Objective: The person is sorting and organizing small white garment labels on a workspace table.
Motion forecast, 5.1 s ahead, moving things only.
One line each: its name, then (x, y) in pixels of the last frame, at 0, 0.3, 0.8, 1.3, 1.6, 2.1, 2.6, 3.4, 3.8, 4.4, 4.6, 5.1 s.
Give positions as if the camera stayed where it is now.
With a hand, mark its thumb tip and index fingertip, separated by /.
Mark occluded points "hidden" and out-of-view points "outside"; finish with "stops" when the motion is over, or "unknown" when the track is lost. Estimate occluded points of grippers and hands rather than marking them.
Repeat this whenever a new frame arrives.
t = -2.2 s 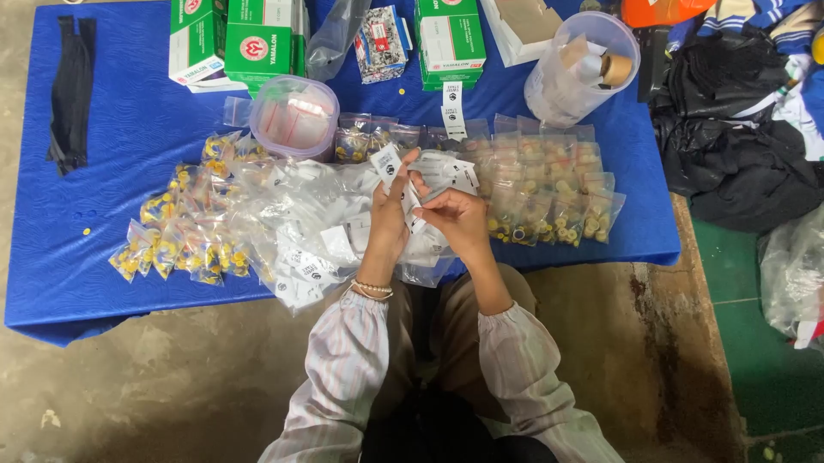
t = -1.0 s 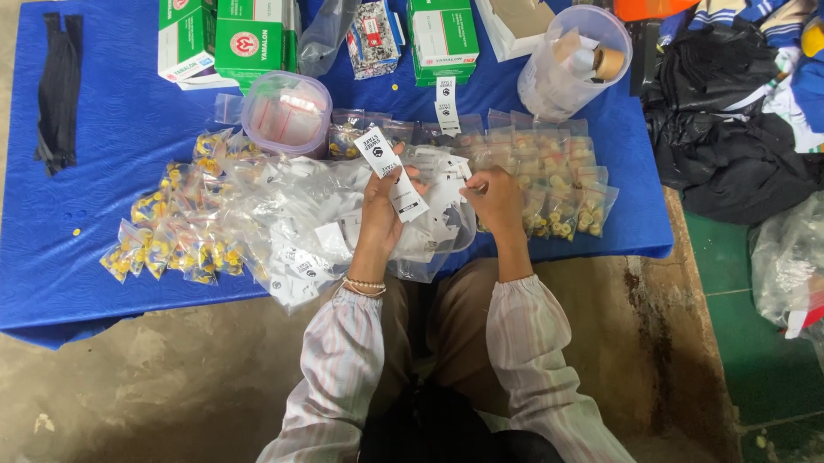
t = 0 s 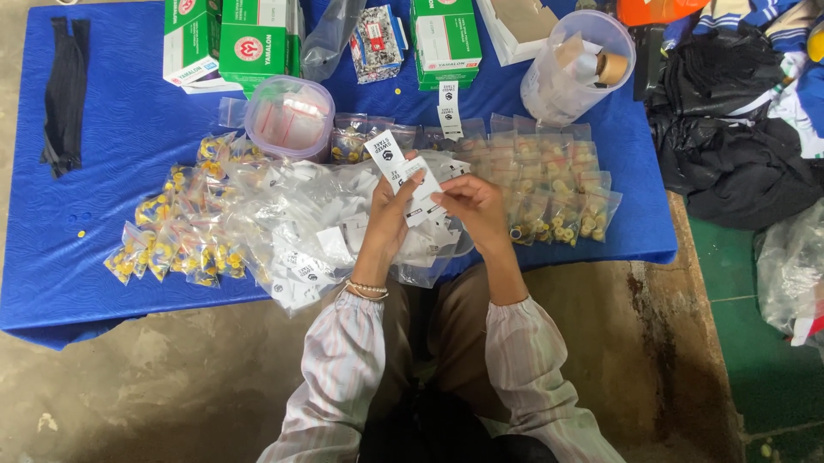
white garment label: hidden hidden (459, 212) (475, 175) (408, 183) hidden hidden hidden hidden hidden hidden hidden
white garment label: hidden hidden hidden hidden hidden hidden hidden hidden (456, 179) (440, 169) (419, 183) hidden
left hand: (420, 173)/(413, 156) (403, 173)/(412, 160) (403, 174)/(411, 159) (409, 171)/(421, 161) (411, 167)/(423, 171) (403, 173)/(411, 160) (412, 176)/(414, 165) (391, 170)/(399, 155) (396, 170)/(403, 155) (427, 168)/(423, 156) (386, 161)/(403, 153) (389, 163)/(404, 169)
right hand: (432, 198)/(439, 187) (422, 206)/(430, 201) (467, 222)/(473, 219) (484, 191)/(493, 189) (413, 198)/(430, 195) (454, 185)/(469, 178) (475, 195)/(478, 189) (431, 201)/(433, 194) (459, 177)/(470, 172) (436, 188)/(444, 190) (424, 198)/(433, 204) (429, 208)/(431, 215)

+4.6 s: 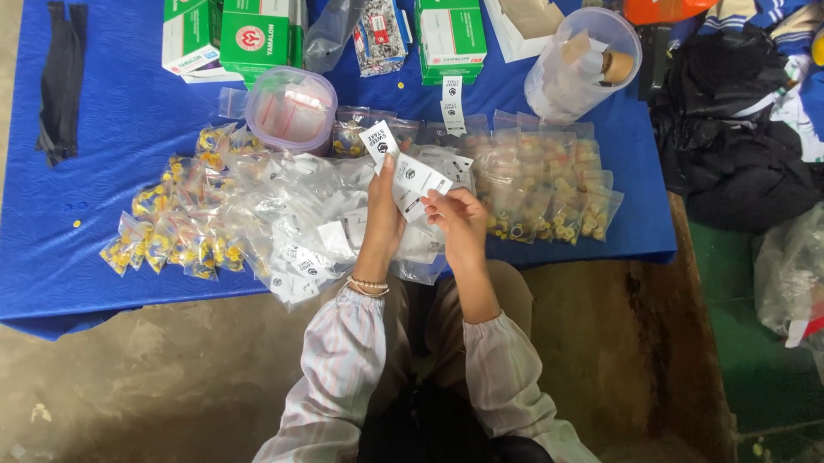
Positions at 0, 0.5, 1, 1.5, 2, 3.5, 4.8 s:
white garment label: hidden hidden (460, 166) (461, 174) (428, 163) hidden hidden
left hand: (390, 156)/(407, 149) (393, 159)/(408, 165) (404, 165)/(410, 149) (402, 166)/(409, 148) (413, 163)/(412, 158) (387, 166)/(397, 145) (392, 161)/(403, 145)
right hand: (428, 194)/(436, 200) (431, 204)/(434, 212) (457, 169)/(474, 153) (472, 173)/(478, 173) (443, 181)/(448, 181) (449, 224)/(443, 198) (433, 247)/(438, 226)

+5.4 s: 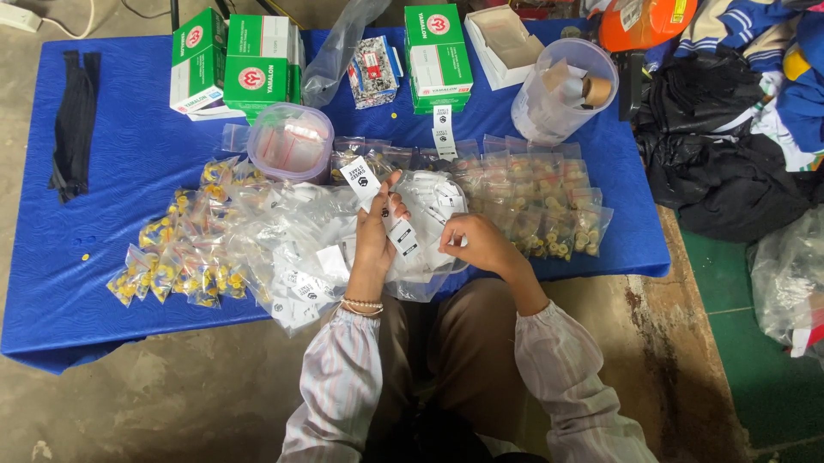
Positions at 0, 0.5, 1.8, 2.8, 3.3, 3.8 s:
right hand: (441, 251)/(443, 247) (452, 249)/(448, 245) (436, 132)/(444, 123) (406, 222)/(415, 218) (429, 220)/(434, 216) (437, 241)/(430, 237)

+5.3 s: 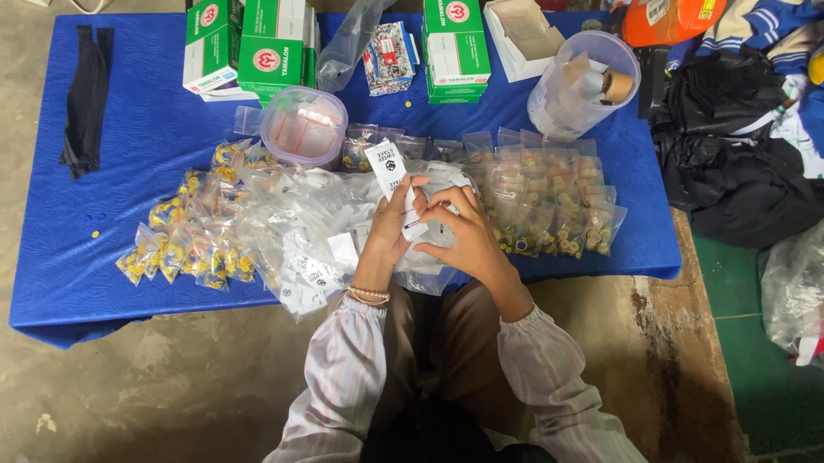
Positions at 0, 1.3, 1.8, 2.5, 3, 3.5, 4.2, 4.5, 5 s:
stack of white garment labels: (399, 189) (396, 185) (381, 184) (388, 186) (389, 184) (389, 184) (407, 188) (388, 187) (378, 187)
white garment label: hidden hidden hidden hidden (456, 197) (458, 194) (454, 220) (417, 196) hidden
left hand: (403, 179)/(426, 179) (399, 177)/(419, 167) (383, 179)/(404, 170) (390, 176)/(410, 166) (389, 174)/(412, 166) (410, 179)/(415, 168) (435, 193)/(434, 178) (375, 170)/(409, 165) (387, 175)/(396, 161)
right hand: (418, 242)/(424, 222) (418, 218)/(424, 207) (417, 215)/(417, 202) (462, 214)/(460, 204) (443, 196)/(453, 188) (467, 200)/(477, 174) (455, 205)/(449, 185) (440, 193)/(452, 194) (424, 215)/(435, 219)

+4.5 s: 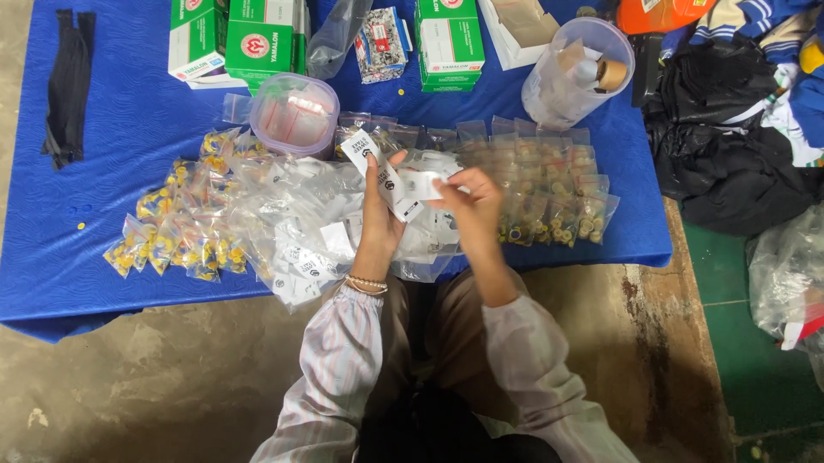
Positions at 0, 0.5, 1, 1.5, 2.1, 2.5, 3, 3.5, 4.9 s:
stack of white garment labels: (382, 176) (373, 177) (375, 177) (377, 175) (398, 178) (403, 180) (387, 175) (383, 181) (377, 182)
white garment label: hidden hidden hidden (443, 174) (452, 177) (446, 189) (429, 161) (424, 182) hidden
left hand: (370, 159)/(403, 154) (382, 164)/(391, 150) (384, 164)/(395, 151) (387, 165)/(399, 156) (429, 180)/(423, 164) (443, 193)/(430, 168) (402, 165)/(416, 180) (406, 173)/(406, 183) (383, 166)/(398, 153)
right hand: (435, 182)/(447, 183) (419, 205)/(431, 209) (438, 201)/(430, 202) (435, 181)/(442, 173) (461, 183)/(460, 183) (446, 190)/(446, 162) (442, 164)/(453, 150) (439, 215)/(435, 198) (412, 241)/(423, 212)

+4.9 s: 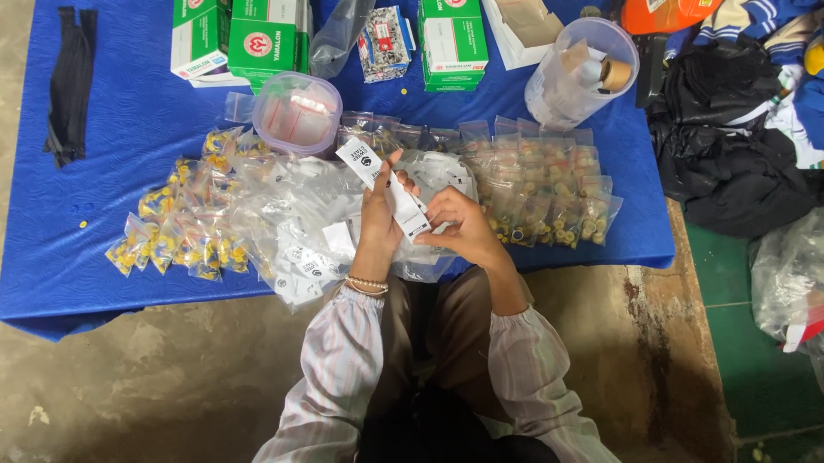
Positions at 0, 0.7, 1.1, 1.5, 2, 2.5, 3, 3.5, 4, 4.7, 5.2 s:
stack of white garment labels: (381, 181) (386, 181) (382, 179) (379, 179) (389, 178) (393, 180) (418, 186) (400, 180) (405, 179) (398, 175) (399, 173)
white garment label: hidden hidden hidden hidden (467, 218) (452, 200) (469, 217) (445, 185) (437, 174) (426, 209) (426, 208)
left hand: (387, 165)/(402, 152) (392, 164)/(409, 156) (388, 163)/(407, 157) (381, 163)/(402, 156) (409, 168)/(415, 159) (413, 168)/(419, 161) (455, 201)/(449, 169) (440, 187)/(426, 163) (398, 158)/(417, 163) (420, 161)/(417, 172) (412, 165)/(424, 162)
right hand: (415, 240)/(426, 211) (426, 225)/(428, 218) (436, 215)/(437, 197) (446, 219)/(441, 210) (459, 218)/(475, 215) (451, 205)/(457, 183) (460, 211)/(459, 200) (441, 204)/(457, 159) (435, 185)/(436, 174) (420, 198)/(424, 184) (413, 199)/(421, 187)

